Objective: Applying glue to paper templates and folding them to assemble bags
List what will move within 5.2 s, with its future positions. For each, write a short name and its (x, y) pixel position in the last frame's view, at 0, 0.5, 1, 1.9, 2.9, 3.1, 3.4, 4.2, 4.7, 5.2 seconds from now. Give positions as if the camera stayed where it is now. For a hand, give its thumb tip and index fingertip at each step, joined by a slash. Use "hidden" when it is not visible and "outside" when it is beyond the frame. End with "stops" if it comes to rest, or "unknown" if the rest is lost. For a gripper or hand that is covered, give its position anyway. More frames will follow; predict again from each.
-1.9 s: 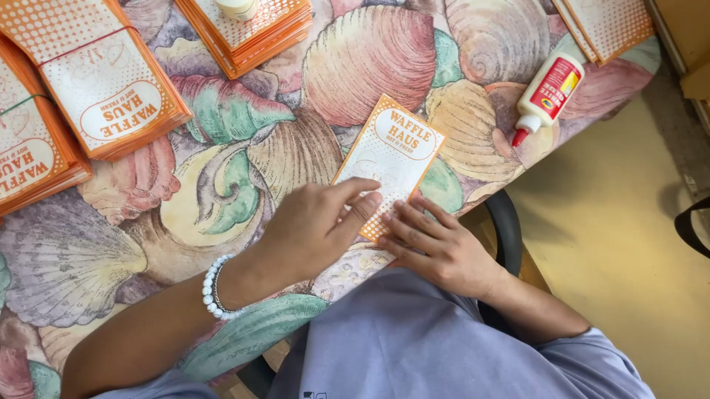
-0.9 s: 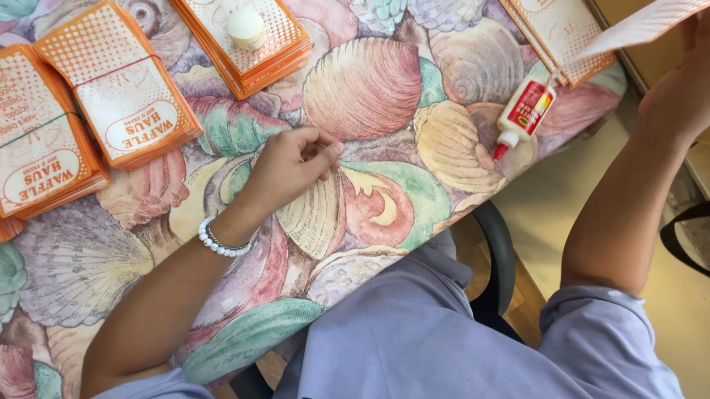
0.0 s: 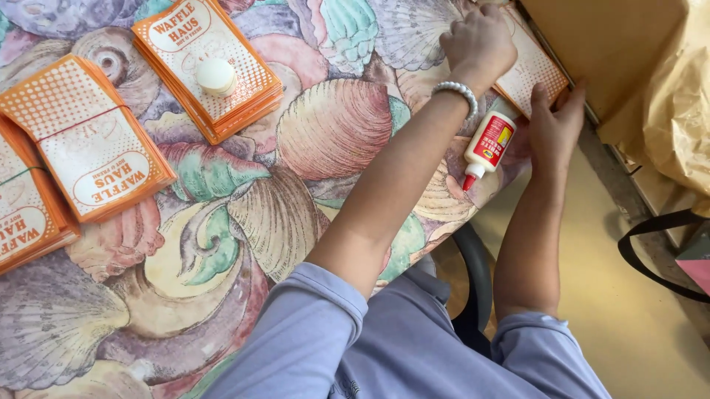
stack of folded Waffle Haus bags: (526, 64) (524, 62) (379, 30) (357, 43) (356, 27) (353, 11) (357, 13) (376, 5) (367, 7) (367, 7)
left hand: (500, 42)/(488, 11) (472, 54)/(470, 32) (316, 23)/outside (322, 45)/(297, 10) (313, 18)/(294, 28) unknown
right hand: (540, 86)/(583, 77) (531, 87)/(561, 69) (419, 38)/(435, 24) (404, 52)/(408, 21) (408, 14)/outside (403, 1)/outside (404, 6)/outside outside unknown

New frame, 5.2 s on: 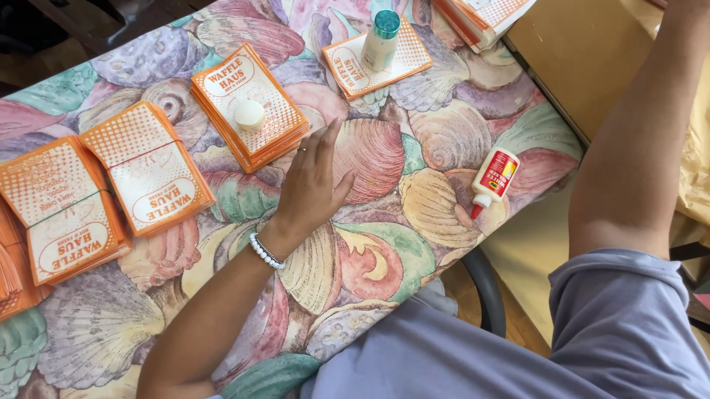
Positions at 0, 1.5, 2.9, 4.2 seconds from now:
left hand: (355, 169)/(341, 116) (355, 185)/(351, 136) (266, 158)/(260, 143) (293, 161)/(250, 108)

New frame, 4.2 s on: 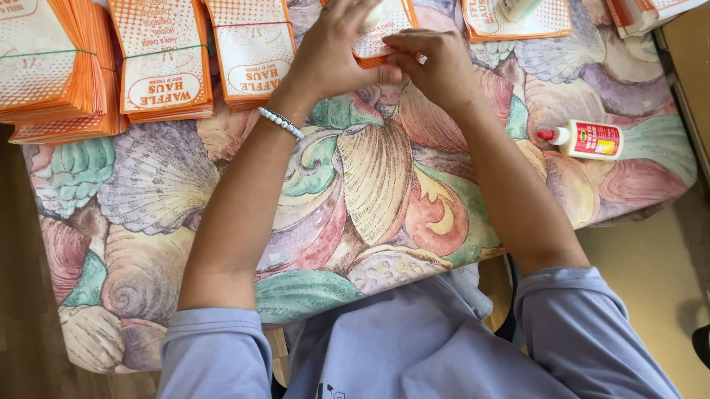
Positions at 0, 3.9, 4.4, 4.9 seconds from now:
thin bunch of Waffle Haus paper templates: hidden (473, 72) (445, 80) (483, 93)
right hand: (394, 50)/(386, 38) (529, 95)/(517, 86) (463, 159)/(516, 76) (456, 118)/(475, 86)

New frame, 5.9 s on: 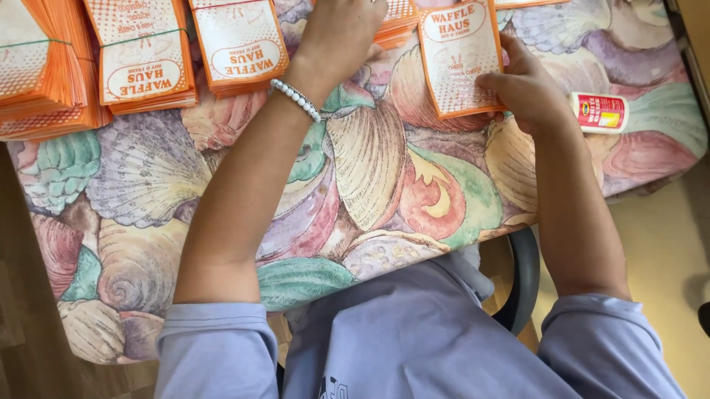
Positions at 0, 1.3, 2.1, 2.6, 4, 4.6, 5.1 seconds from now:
thin bunch of Waffle Haus paper templates: (460, 59) (462, 64) (444, 65) (416, 68) stops
left hand: (385, 56)/(366, 24) (358, 21)/(388, 30) (380, 14)/(372, 19) (386, 29)/(406, 8) (435, 183)/(459, 165) (441, 174)/(466, 159) (444, 151)/(434, 152)
right hand: (480, 82)/(479, 40) (481, 85)/(483, 38) (467, 89)/(482, 41) (436, 77)/(472, 10) (478, 163)/(510, 132) (491, 169)/(511, 142) (442, 234)/(470, 163)

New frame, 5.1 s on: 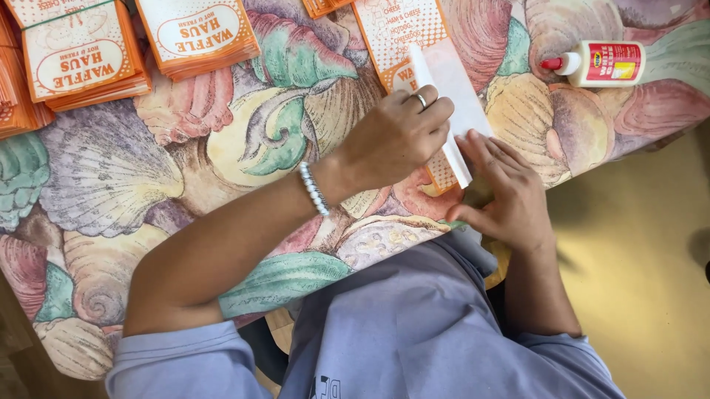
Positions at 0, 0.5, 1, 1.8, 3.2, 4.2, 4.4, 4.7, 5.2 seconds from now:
single Waffle Haus paper template: (446, 113) (459, 124) (470, 125) (473, 127) (472, 110) stops
white glue bottle with red nozzle: (602, 64) (602, 64) (639, 52) (515, 212) (507, 199) (518, 188) (539, 183) (516, 192) (560, 175)
left hand: (439, 125)/(428, 127) (434, 196)/(457, 147) (446, 186)/(481, 144) (439, 197)/(480, 163) (429, 186)/(476, 153) (428, 184)/(474, 152) stops
right hand: (441, 217)/(469, 135) (614, 80)/(656, 69) (630, 48)/(649, 41) (474, 210)/(499, 197) (482, 183)/(506, 174) (496, 171)/(527, 167) (518, 164)/(545, 163) (498, 172)/(528, 171) (544, 157)/(587, 163)

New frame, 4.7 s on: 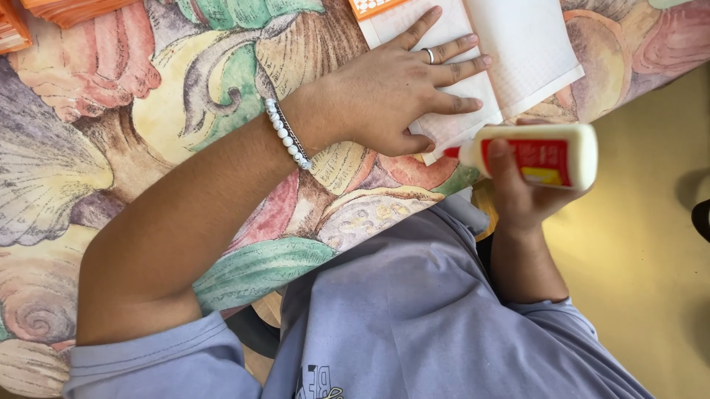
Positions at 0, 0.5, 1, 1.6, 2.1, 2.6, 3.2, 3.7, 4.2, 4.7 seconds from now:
single Waffle Haus paper template: (480, 55) (481, 56) (478, 49) (537, 64) (534, 42) stops
white glue bottle with red nozzle: (529, 155) (580, 133) (664, 158) (654, 157) (588, 156) (563, 161) (617, 149) (640, 146) (658, 137) (680, 130)
left hand: (425, 150)/(480, 108) (422, 147)/(480, 107) (473, 153)/(503, 103) (536, 117)/(571, 65) (495, 125)/(521, 78) (481, 136)/(504, 79) stops
right hand: (508, 132)/(543, 130) (562, 111)/(613, 117) (677, 141)/outside (648, 136)/(691, 137) (566, 142)/(597, 139) (540, 137)/(566, 136) (593, 122)/(613, 128) (619, 120)/(644, 131) (643, 112)/(670, 129) (665, 109)/(700, 133)

